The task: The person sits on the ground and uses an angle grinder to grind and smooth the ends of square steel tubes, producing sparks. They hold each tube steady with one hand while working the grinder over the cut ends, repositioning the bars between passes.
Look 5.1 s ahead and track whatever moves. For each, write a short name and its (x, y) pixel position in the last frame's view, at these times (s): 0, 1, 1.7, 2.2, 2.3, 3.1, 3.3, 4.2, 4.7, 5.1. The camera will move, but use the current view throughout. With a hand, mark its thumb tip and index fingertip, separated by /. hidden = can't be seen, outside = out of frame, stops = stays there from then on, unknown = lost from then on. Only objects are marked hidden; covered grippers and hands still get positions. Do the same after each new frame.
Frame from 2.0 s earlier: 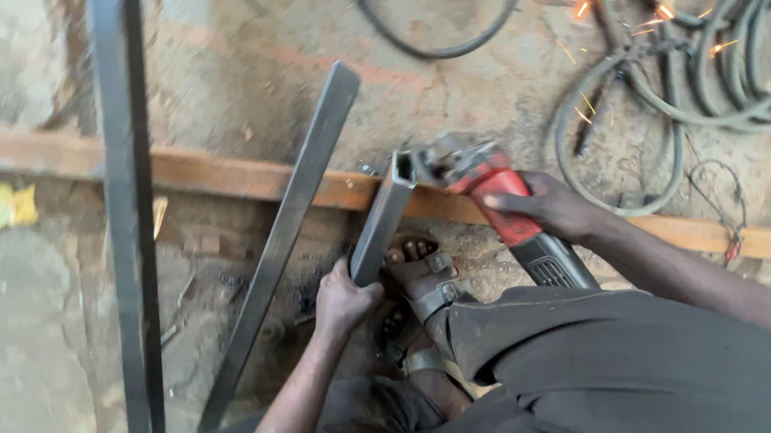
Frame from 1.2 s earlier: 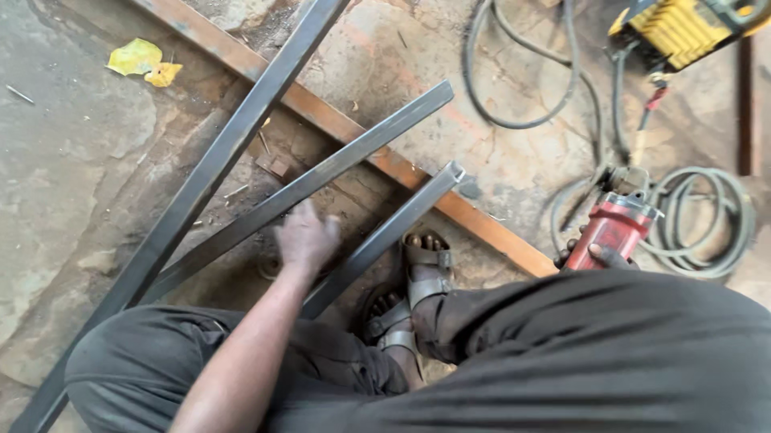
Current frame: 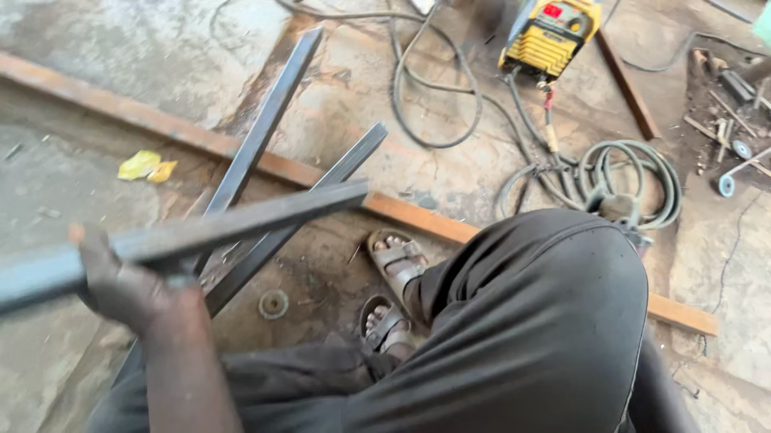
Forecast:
red and black angle grinder: (624, 224) (472, 231) (461, 230) (463, 226) (461, 224) (459, 223) (458, 222) (473, 225) (448, 221) (474, 225)
short square steel tube: (151, 247) (313, 301) (335, 272) (334, 275) (335, 274) (331, 278) (330, 279) (322, 274) stops
left hand: (89, 235)/(75, 233) (245, 333)/(263, 327) (341, 293)/(322, 264) (335, 296)/(320, 267) (334, 295)/(322, 267) (333, 299)/(317, 271) (331, 300)/(315, 272) (323, 295)/(308, 274) stops
right hand: (587, 275)/(584, 271) (464, 243)/(476, 230) (454, 238)/(460, 228) (457, 236)/(464, 225) (457, 234)/(463, 225) (455, 234)/(463, 225) (453, 232)/(459, 221) (464, 234)/(477, 221) (442, 230)/(456, 208) (465, 234)/(476, 222)

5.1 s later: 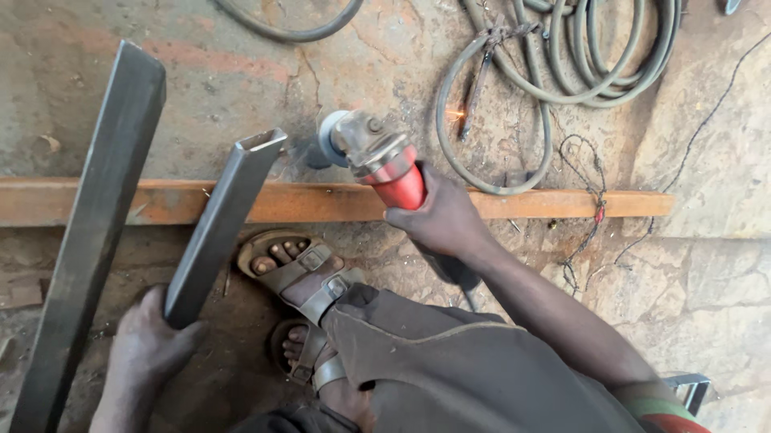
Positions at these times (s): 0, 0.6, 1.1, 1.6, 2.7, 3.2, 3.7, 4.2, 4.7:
red and black angle grinder: (401, 190) (438, 172) (409, 146) (395, 140) (446, 109) (436, 98) (452, 108) (444, 107) (427, 110)
short square steel tube: (184, 306) (187, 285) (196, 277) (199, 278) (211, 263) (209, 259) (211, 260) stops
left hand: (203, 324)/(170, 298) (202, 302)/(167, 281) (208, 285)/(179, 276) (213, 290)/(181, 278) (222, 267)/(199, 266) (222, 268)/(200, 265) (224, 268)/(201, 266) (224, 269)/(201, 267) (234, 261)/(204, 258)
right hand: (389, 217)/(403, 177) (428, 187)/(421, 163) (402, 190)/(411, 119) (390, 184)/(400, 125) (431, 98)/(428, 111) (419, 86)/(415, 99) (436, 100)/(434, 116) (430, 99)/(425, 114) (413, 104)/(408, 116)

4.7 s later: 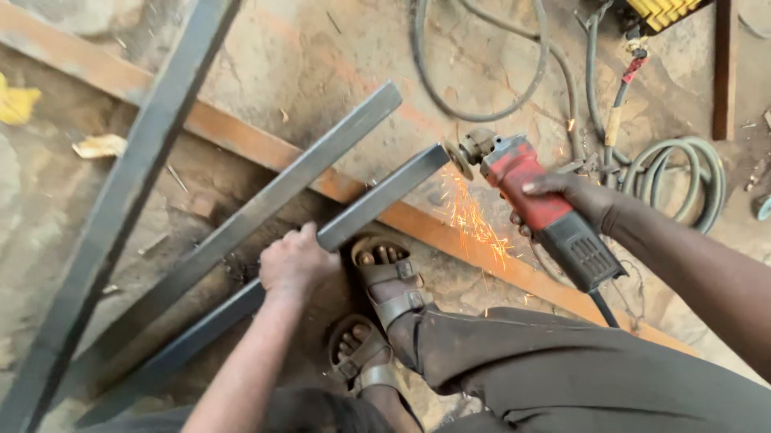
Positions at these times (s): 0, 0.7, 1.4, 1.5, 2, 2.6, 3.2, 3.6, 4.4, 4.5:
red and black angle grinder: (532, 195) (509, 232) (504, 218) (501, 215) (484, 206) (484, 202) (481, 202) (478, 202) (474, 203) (484, 197)
short square steel tube: (323, 241) (298, 261) (295, 265) (296, 264) (302, 261) (306, 260) (307, 259) (306, 259) (301, 261) (300, 260)
left hand: (336, 250)/(312, 238) (304, 278)/(296, 253) (305, 276)/(281, 259) (304, 277)/(281, 262) (306, 271)/(288, 259) (307, 271)/(291, 259) (307, 269)/(294, 254) (310, 269)/(296, 257) (306, 269)/(288, 259) (304, 269)/(288, 257)
right hand: (528, 186)/(512, 195) (500, 242)/(498, 221) (492, 230)/(492, 207) (490, 228)/(490, 206) (476, 225)/(485, 200) (471, 225)/(484, 201) stops

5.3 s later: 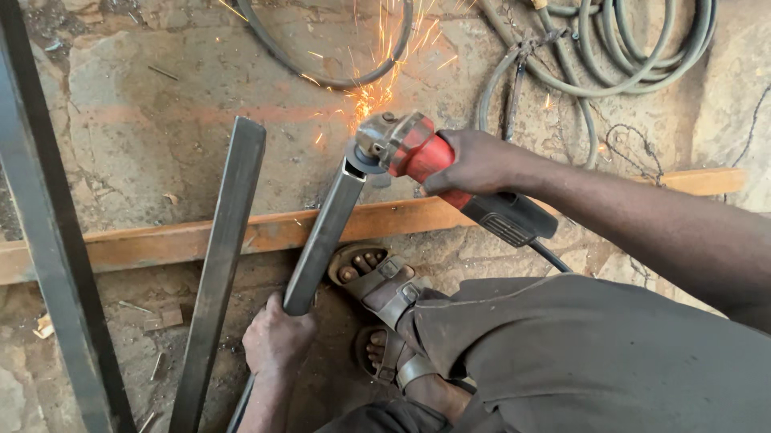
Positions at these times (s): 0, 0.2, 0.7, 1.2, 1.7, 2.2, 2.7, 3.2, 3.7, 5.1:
red and black angle grinder: (434, 162) (425, 162) (430, 159) (425, 157) (418, 168) (416, 154) (407, 166) (408, 157) (424, 156) (433, 187)
right hand: (430, 190)/(429, 164) (423, 192)/(423, 164) (425, 189)/(427, 163) (422, 189)/(422, 161) (418, 196)/(423, 155) (416, 189)/(423, 150) (410, 195)/(412, 151) (412, 192)/(413, 150) (423, 191)/(424, 155) (432, 216)/(434, 177)

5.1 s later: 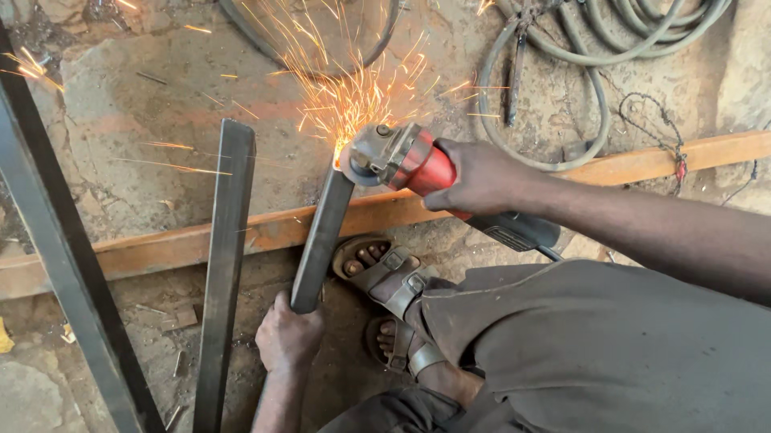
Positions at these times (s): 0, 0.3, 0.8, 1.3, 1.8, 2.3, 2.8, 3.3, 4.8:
red and black angle grinder: (432, 174) (435, 186) (463, 200) (455, 214) (448, 178) (424, 158) (425, 159) (418, 155) (411, 151)
short square steel tube: (305, 300) (307, 300) (304, 304) (298, 314) (300, 322) (302, 317) (302, 313) (305, 310) (307, 308)
left hand: (314, 302)/(292, 305) (315, 300)/(293, 308) (310, 309)/(291, 308) (310, 312)/(287, 314) (311, 324)/(291, 325) (313, 315)/(290, 320) (314, 312)/(292, 312) stops
right hand: (433, 206)/(434, 164) (431, 219)/(436, 179) (455, 231)/(466, 190) (444, 240)/(447, 202) (430, 189)/(434, 167) (413, 185)/(423, 150) (413, 190)/(424, 154) (412, 186)/(425, 147) (402, 184)/(416, 151)

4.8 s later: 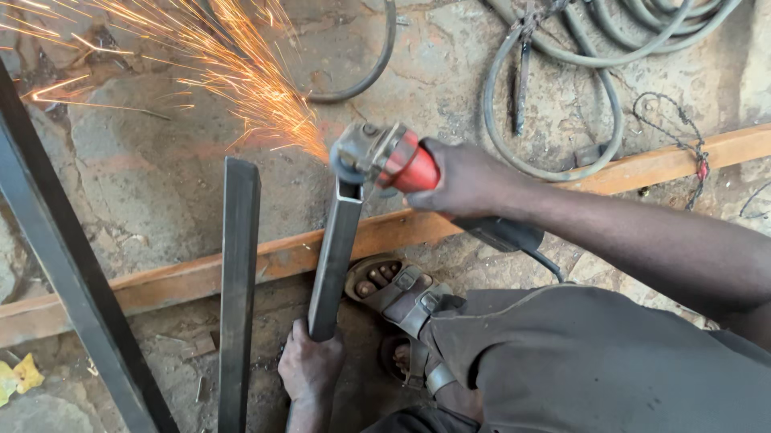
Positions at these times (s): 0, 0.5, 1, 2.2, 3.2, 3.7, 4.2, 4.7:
red and black angle grinder: (417, 171) (411, 183) (410, 176) (401, 180) (438, 173) (419, 171) (432, 165) (423, 164)
right hand: (409, 206)/(422, 170) (405, 215)/(414, 171) (409, 212)/(415, 168) (404, 214)/(407, 170) (423, 199)/(433, 163) (410, 201)/(418, 166) (422, 200)/(434, 159) (417, 196)/(424, 161)

